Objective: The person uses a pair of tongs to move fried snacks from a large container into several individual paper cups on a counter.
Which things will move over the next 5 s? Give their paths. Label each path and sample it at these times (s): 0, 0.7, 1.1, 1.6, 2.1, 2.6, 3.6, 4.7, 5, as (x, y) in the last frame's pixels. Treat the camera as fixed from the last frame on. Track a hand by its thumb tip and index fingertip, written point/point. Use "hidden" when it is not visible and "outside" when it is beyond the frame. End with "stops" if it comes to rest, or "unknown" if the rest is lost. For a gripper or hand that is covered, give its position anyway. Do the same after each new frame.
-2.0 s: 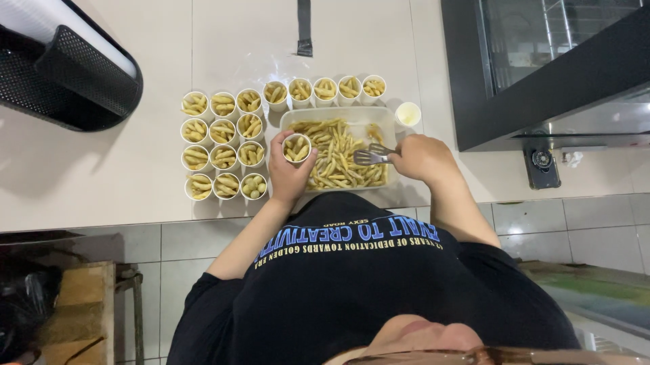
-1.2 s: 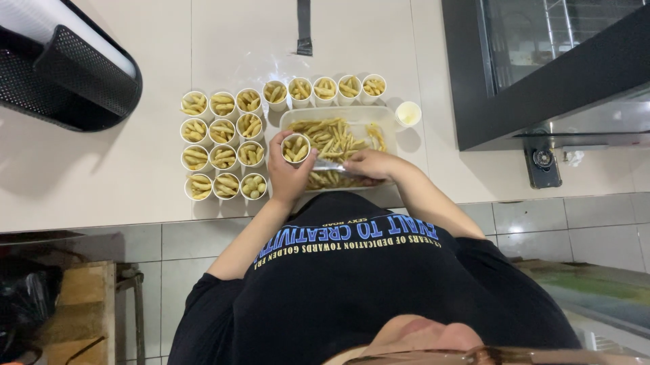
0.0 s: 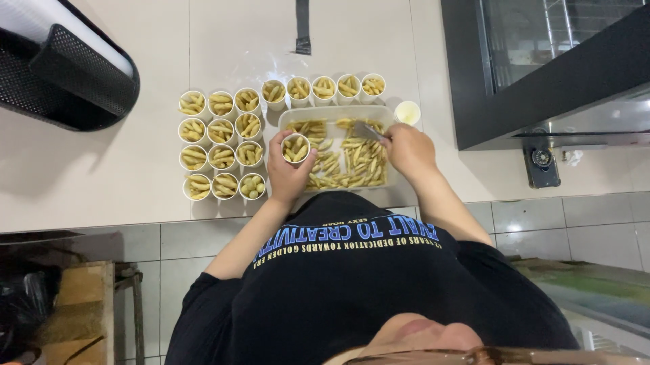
metal tongs: (374, 135) (363, 141) (359, 130) (353, 130) (342, 134) (355, 146) (326, 176) (355, 157) (329, 159)
right hand: (381, 144)/(386, 143) (377, 150)/(378, 148) (372, 141)/(373, 133) (371, 140)/(371, 133) (362, 148)/(357, 136) (370, 151)/(372, 146) (338, 173)/(337, 171) (368, 157)/(380, 162) (341, 160)/(347, 164)

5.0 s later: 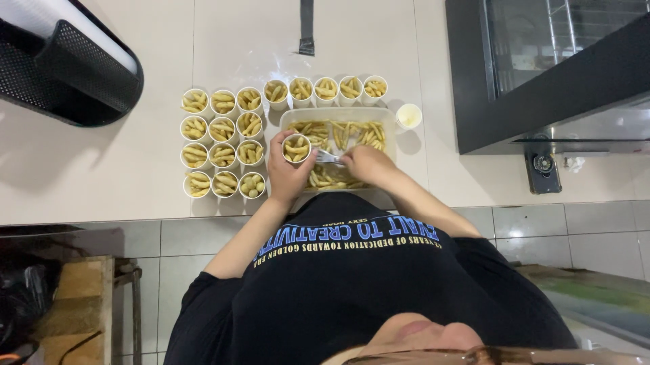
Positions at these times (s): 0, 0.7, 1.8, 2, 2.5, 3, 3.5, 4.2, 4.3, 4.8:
metal tongs: (331, 158) (327, 142) (342, 140) (345, 136) (345, 136) (347, 125) (328, 132) (337, 136) (336, 133) (323, 137)
golden french fry: hidden hidden hidden hidden hidden (325, 107) (303, 119) (298, 139) (299, 139) hidden
left hand: (314, 151)/(290, 132) (315, 151)/(291, 132) (319, 152)/(295, 132) (318, 152)/(295, 132) (319, 153)/(296, 133) (319, 153)/(297, 132) (320, 154)/(296, 132) (322, 157)/(301, 134) stops
right hand: (344, 160)/(349, 164) (342, 149)/(343, 152) (356, 144)/(362, 148) (357, 140)/(363, 145) (359, 140)/(362, 141) (367, 135)/(367, 131) (348, 143)/(347, 133) (355, 146)/(353, 135) (355, 144)/(353, 132) (343, 143)/(341, 135)

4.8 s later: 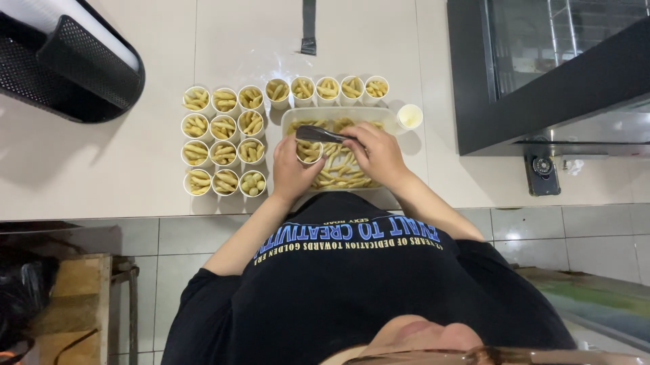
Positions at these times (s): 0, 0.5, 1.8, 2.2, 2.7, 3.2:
metal tongs: (325, 136) (325, 140) (330, 142) (340, 137) (333, 143) (340, 140)
right hand: (345, 143)/(344, 134) (347, 146)/(343, 134) (351, 147)/(350, 135) (360, 142)/(360, 131) (355, 148)/(352, 136) (359, 148)/(355, 132)

